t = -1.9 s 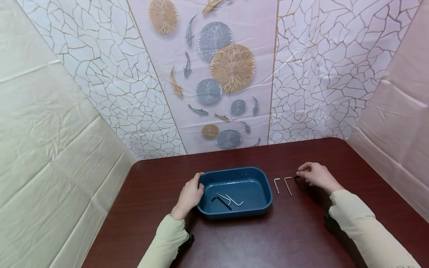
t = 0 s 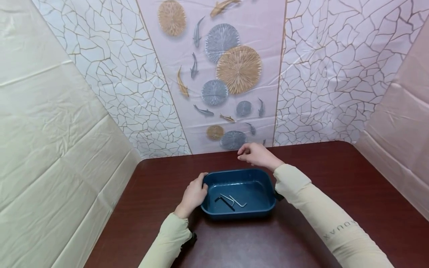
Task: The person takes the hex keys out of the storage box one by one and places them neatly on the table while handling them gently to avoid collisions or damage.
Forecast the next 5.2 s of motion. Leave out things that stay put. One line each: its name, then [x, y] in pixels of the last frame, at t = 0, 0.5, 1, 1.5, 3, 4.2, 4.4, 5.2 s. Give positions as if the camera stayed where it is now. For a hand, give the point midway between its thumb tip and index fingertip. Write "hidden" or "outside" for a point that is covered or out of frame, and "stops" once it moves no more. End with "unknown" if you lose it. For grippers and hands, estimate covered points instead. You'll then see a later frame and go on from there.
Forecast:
right hand: [242, 156] [236, 163] [232, 170] [236, 184] [239, 200] [235, 199] [235, 199] [235, 194]

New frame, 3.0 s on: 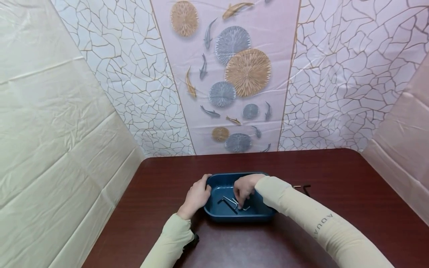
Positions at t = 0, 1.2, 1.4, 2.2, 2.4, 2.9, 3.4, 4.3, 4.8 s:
silver hex key: [242, 206] [242, 205] [242, 205] [239, 199] [240, 196] [241, 183] [252, 170] [309, 168] [322, 179]
right hand: [243, 203] [239, 202] [239, 202] [239, 196] [239, 193] [242, 177] [254, 163] [316, 163] [328, 174]

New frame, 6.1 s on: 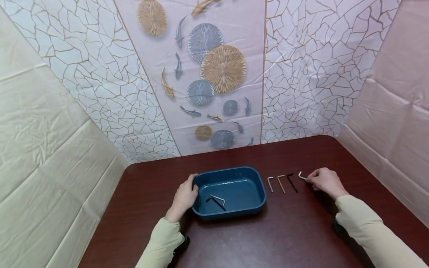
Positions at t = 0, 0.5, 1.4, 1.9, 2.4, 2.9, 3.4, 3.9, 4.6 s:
right hand: [310, 180] [307, 182] [305, 183] [305, 181] [296, 171] [271, 160] [247, 154] [230, 164] [222, 169]

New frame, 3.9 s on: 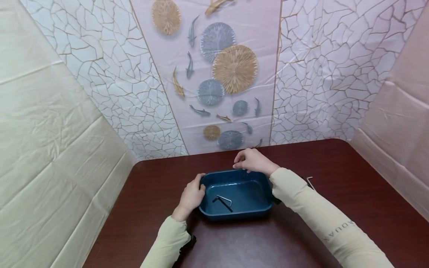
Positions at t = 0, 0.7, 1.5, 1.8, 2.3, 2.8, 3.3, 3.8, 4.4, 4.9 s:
silver hex key: [226, 199] [226, 199] [226, 199] [226, 199] [226, 199] [226, 199] [226, 199] [226, 198] [227, 197] [229, 187]
right hand: [238, 165] [230, 170] [227, 181] [229, 187] [230, 192] [228, 197] [228, 198] [231, 198] [232, 196] [236, 186]

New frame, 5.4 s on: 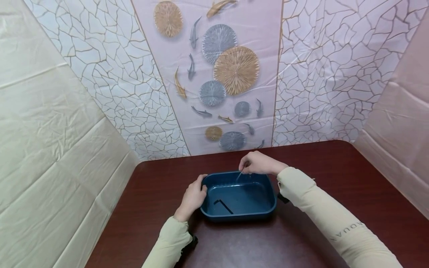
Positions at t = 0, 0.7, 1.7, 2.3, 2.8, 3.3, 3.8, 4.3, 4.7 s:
silver hex key: [240, 173] [251, 158] [297, 151] [325, 155] [333, 166] [331, 180] [326, 185] stops
right hand: [245, 171] [255, 153] [303, 144] [330, 146] [333, 156] [329, 170] [325, 176] [325, 179] [324, 180]

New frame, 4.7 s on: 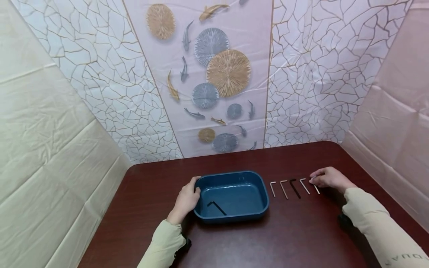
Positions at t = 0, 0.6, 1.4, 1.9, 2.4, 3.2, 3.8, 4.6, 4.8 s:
right hand: [314, 179] [314, 180] [314, 180] [315, 180] [315, 179] [310, 171] [261, 151] [227, 171] [225, 176]

